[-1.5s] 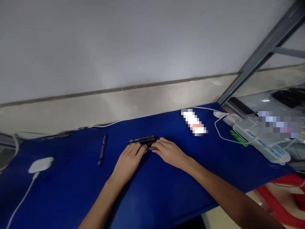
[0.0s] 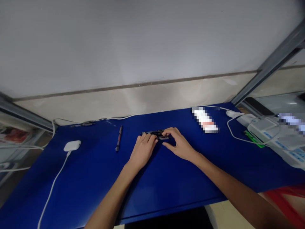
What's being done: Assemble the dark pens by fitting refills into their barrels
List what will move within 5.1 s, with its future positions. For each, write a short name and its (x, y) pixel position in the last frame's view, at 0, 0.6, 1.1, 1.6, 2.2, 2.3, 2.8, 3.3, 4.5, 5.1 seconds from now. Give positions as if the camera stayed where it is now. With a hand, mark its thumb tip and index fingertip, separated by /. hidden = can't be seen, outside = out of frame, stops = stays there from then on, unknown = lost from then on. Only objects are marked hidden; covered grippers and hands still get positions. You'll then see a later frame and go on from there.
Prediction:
dark pen barrel: (158, 138) (159, 141) (158, 138) (149, 136) (148, 136) (149, 136) (152, 138) stops
dark pen grip section: (164, 138) (165, 140) (166, 137) (176, 130) (176, 131) (172, 137) hidden hidden hidden hidden
left hand: (156, 141)/(156, 140) (158, 143)/(159, 140) (156, 141)/(157, 140) (148, 138)/(148, 141) (147, 137)/(148, 140) (148, 138)/(148, 140) (153, 140)/(153, 142) stops
right hand: (163, 144)/(162, 135) (164, 141)/(160, 132) (166, 138)/(162, 134) (175, 131)/(171, 126) (172, 131)/(170, 130) (173, 130)/(170, 129) (168, 136)/(169, 141) (169, 135)/(172, 143) (168, 137)/(167, 137) (169, 135)/(168, 140)

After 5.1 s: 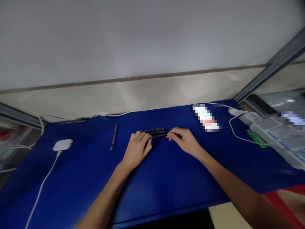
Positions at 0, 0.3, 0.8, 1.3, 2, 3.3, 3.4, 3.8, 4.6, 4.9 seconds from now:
dark pen barrel: (151, 137) (151, 138) (151, 138) (157, 142) (147, 135) (153, 136) (155, 138) (163, 145) stops
left hand: (151, 140)/(152, 141) (151, 140)/(152, 141) (151, 140)/(152, 141) (157, 143)/(158, 142) (147, 136)/(147, 136) (153, 140)/(153, 138) (155, 141)/(155, 139) (162, 149)/(162, 142) (162, 147)/(162, 144) (160, 147)/(160, 144)
right hand: (169, 134)/(168, 139) (169, 134)/(169, 140) (169, 134)/(169, 140) (164, 143)/(163, 146) (173, 131)/(178, 130) (169, 136)/(167, 133) (167, 138)/(165, 136) (164, 140)/(169, 151) (165, 140)/(172, 150) (164, 143)/(168, 150)

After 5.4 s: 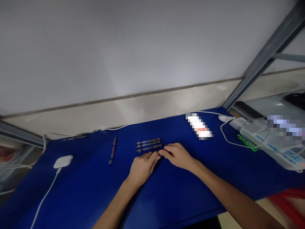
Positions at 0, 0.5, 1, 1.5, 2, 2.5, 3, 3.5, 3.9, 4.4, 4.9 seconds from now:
dark pen barrel: (160, 155) (158, 153) (153, 147) (155, 151) (156, 151) (157, 153) (169, 146) (175, 143) (171, 145) stops
left hand: (157, 157)/(156, 158) (156, 157)/(154, 155) (150, 151)/(151, 148) (155, 156)/(156, 152) (154, 156)/(156, 152) (155, 158)/(157, 154) (140, 147)/(138, 156) (133, 144)/(131, 154) (125, 141)/(124, 150) (135, 145)/(135, 148) (146, 151)/(145, 147)
right hand: (160, 151)/(164, 157) (160, 150)/(169, 158) (163, 147)/(162, 142) (159, 155)/(158, 149) (160, 153)/(156, 148) (158, 159)/(159, 152) (165, 150)/(173, 150) (169, 145)/(176, 147) stops

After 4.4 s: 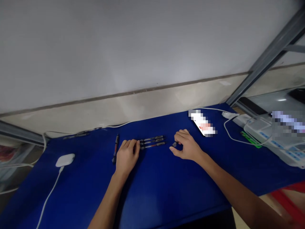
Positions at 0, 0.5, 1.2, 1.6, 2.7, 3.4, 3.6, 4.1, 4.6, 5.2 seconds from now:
dark pen barrel: (176, 144) (176, 143) (176, 144) (177, 145) (172, 154) (169, 158) (165, 160) (166, 167) (157, 151) (132, 140)
left hand: (139, 143)/(138, 146) (149, 149)/(148, 145) (146, 149)/(143, 159) (145, 149)/(142, 158) (147, 150)/(144, 159) (155, 152)/(150, 162) (159, 156)/(154, 164) (169, 169)/(160, 174) (156, 154)/(156, 156) (135, 140)/(134, 138)
right hand: (172, 146)/(179, 146) (172, 145)/(180, 146) (171, 147)/(178, 147) (171, 149)/(178, 147) (167, 157)/(172, 156) (162, 163)/(169, 160) (161, 165)/(167, 160) (162, 164)/(161, 159) (169, 146)/(163, 144) (166, 148)/(158, 141)

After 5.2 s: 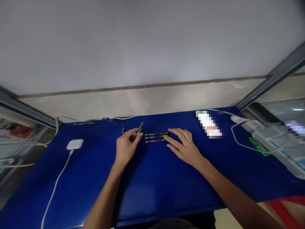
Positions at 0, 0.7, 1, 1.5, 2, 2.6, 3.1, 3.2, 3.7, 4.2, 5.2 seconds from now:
dark pen barrel: (138, 132) (123, 135) (122, 137) (121, 140) stops
dark pen barrel: (155, 141) (155, 141) (155, 146) (161, 146) (163, 146) (162, 146) (159, 143) (159, 144) (158, 144) (150, 142) (153, 142)
dark pen grip section: hidden hidden hidden hidden hidden hidden (165, 142) (166, 143) (165, 143) (177, 136) (176, 131)
left hand: (141, 134)/(139, 131) (121, 133)/(118, 136) (135, 133)/(134, 129) (159, 148)/(160, 145) (161, 148)/(161, 148) (161, 147)/(160, 147) (158, 144)/(157, 144) (158, 145)/(158, 144) (160, 146)/(159, 144) (154, 141)/(153, 144) (156, 144)/(154, 143)
right hand: (170, 144)/(163, 137) (169, 144)/(163, 138) (168, 146)/(164, 144) (166, 148)/(164, 146) (166, 148)/(165, 149) (167, 146)/(165, 142) (168, 146)/(167, 135) (166, 147)/(166, 134) (169, 143)/(166, 134) (182, 132)/(181, 126) (170, 140)/(169, 141)

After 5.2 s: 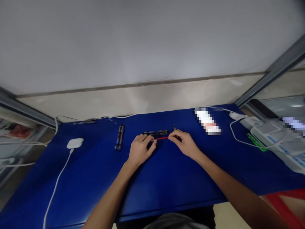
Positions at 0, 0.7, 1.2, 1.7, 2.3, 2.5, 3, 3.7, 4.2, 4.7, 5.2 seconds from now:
dark pen barrel: (153, 140) (153, 141) (154, 140) (154, 140) (151, 138) (151, 137) (158, 142) (163, 143) (163, 143) (164, 143) (162, 139)
dark pen grip section: (175, 128) (183, 129) (180, 128) (182, 134) (176, 131) (175, 132) (165, 141) hidden hidden hidden hidden
left hand: (156, 141)/(154, 141) (155, 141)/(154, 142) (156, 142)/(155, 141) (156, 141)/(155, 141) (154, 139)/(153, 138) (154, 139)/(153, 139) (161, 144)/(159, 142) (162, 145)/(163, 142) (162, 146)/(163, 142) (162, 146)/(163, 141) (159, 142)/(161, 139)
right hand: (169, 137)/(168, 139) (170, 136)/(171, 144) (169, 138)/(170, 141) (174, 131)/(176, 127) (176, 131)/(175, 130) (175, 133)/(174, 131) (167, 141)/(165, 140) (166, 143)/(168, 147) (166, 142)/(172, 151) (168, 140)/(173, 148) (173, 135)/(171, 137)

